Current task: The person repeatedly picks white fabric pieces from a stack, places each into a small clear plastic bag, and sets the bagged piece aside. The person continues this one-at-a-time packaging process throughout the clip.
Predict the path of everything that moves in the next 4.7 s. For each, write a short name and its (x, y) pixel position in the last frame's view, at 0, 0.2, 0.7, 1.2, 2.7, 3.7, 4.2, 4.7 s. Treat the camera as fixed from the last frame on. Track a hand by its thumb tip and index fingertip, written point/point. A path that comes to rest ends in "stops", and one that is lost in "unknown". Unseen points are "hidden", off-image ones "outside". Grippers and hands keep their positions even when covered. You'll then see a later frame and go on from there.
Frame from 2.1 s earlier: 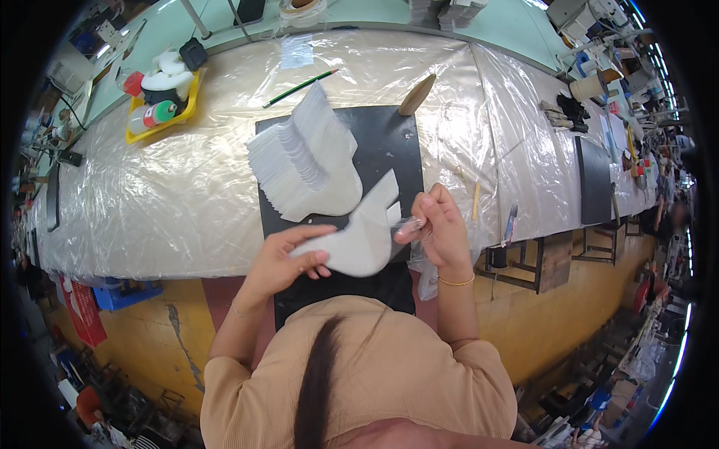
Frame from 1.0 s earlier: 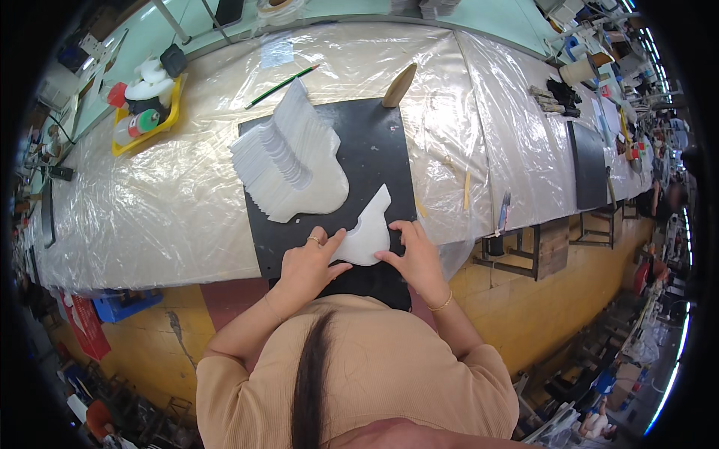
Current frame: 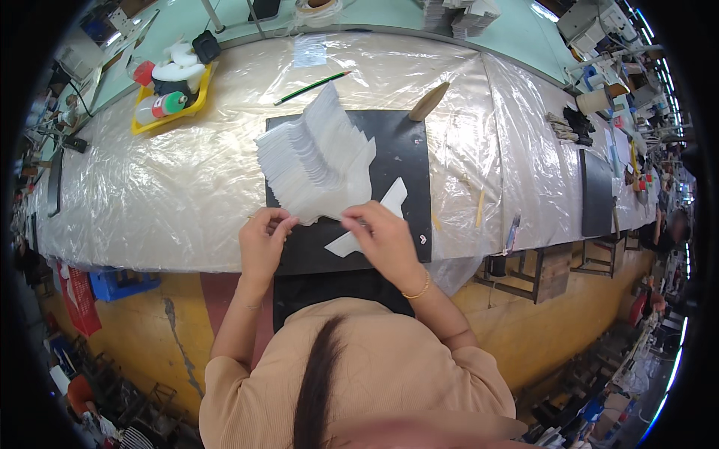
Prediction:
white curved fabric piece: (348, 192) (357, 193) (358, 192) (370, 193) (389, 238) (412, 207) stops
white curved fabric piece: hidden hidden hidden hidden (348, 189) (366, 195) stops
left hand: (292, 220)/(289, 214) (299, 222)/(302, 222) (336, 230)/(339, 229) (331, 233)/(336, 234) (357, 251)/(353, 229) (327, 223)/(334, 219) (349, 228)/(353, 228) (345, 231)/(349, 231)
right hand: (346, 221)/(349, 209) (320, 236)/(331, 215) (336, 229)/(346, 222) (330, 239)/(347, 233) (553, 191)/(551, 198) (339, 242)/(358, 216) (335, 254)/(367, 226) (360, 226)/(363, 227)

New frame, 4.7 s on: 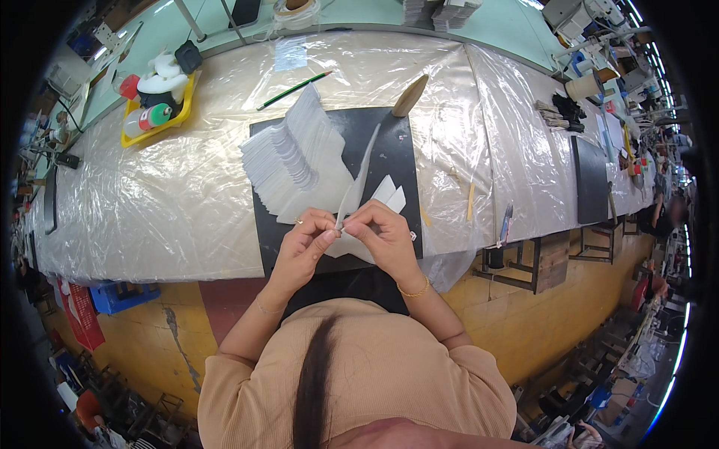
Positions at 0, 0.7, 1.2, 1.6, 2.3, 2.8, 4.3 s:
white curved fabric piece: (354, 195) (355, 188) (352, 193) (370, 230) stops
white curved fabric piece: (329, 186) (329, 186) (329, 186) (329, 186) (329, 186) (332, 192) (348, 222)
crumpled clear plastic film: hidden hidden hidden (417, 235) (508, 207) (381, 210) (389, 220)
left hand: (332, 232)/(337, 232) (331, 220)/(337, 224) (334, 224)/(335, 223) (327, 240)/(333, 220) (320, 237)/(299, 215) (291, 220)/(286, 223) (323, 234)/(325, 209)
right hand: (346, 226)/(350, 227) (335, 229)/(352, 221) (348, 227)/(357, 231) (419, 193)/(426, 207) (522, 181)/(527, 176) (366, 207)/(373, 201) (409, 186)/(395, 197)

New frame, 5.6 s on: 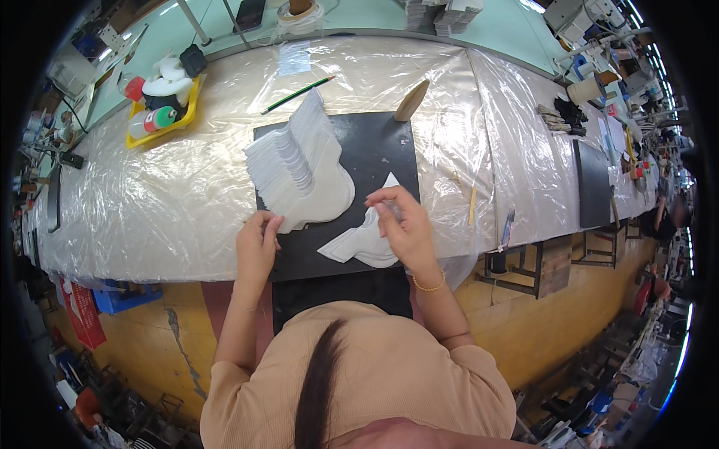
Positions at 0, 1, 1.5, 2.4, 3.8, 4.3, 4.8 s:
white curved fabric piece: (328, 195) (347, 191) (351, 194) (385, 252) (387, 280) (390, 206) (390, 206)
crumpled clear plastic film: (389, 213) (354, 233) (361, 234) (435, 224) (470, 246) (499, 221) (415, 216)
left hand: (280, 219)/(276, 221) (330, 227)/(335, 223) (334, 234)/(335, 226) (349, 266)/(359, 245) (344, 278)/(362, 259) (336, 247)/(324, 224) (287, 220)/(280, 215)
right hand: (375, 205)/(371, 200) (326, 234)/(337, 220) (347, 217)/(346, 220) (463, 175)/(445, 192) (489, 227)/(503, 225) (514, 192)/(519, 183) (391, 202)/(389, 201)

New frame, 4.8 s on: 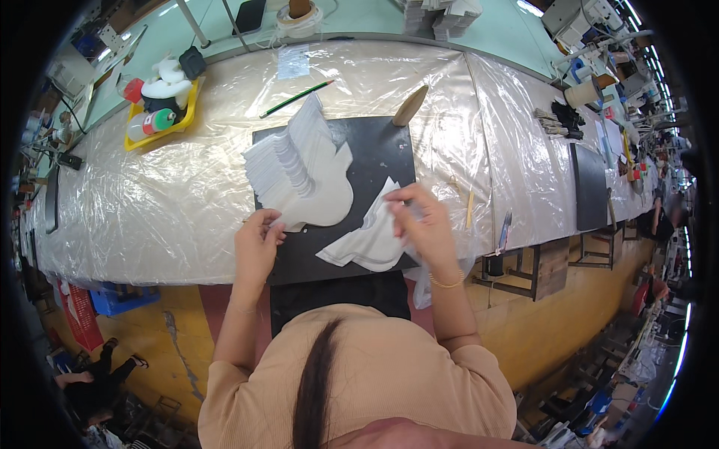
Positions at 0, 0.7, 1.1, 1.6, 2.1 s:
white curved fabric piece: (329, 199) (341, 201) (340, 208) (389, 253) (380, 236)
crumpled clear plastic film: (413, 220) (356, 246) (360, 240) (445, 228) (533, 209)
left hand: (286, 224)/(279, 219) (327, 235)/(332, 233) (325, 246)/(315, 211) (339, 273)/(356, 251) (335, 251)/(328, 230)
right hand: (390, 207)/(388, 205) (338, 236)/(341, 229) (348, 225)/(352, 225) (483, 160)/(477, 170) (560, 177)/(555, 182)

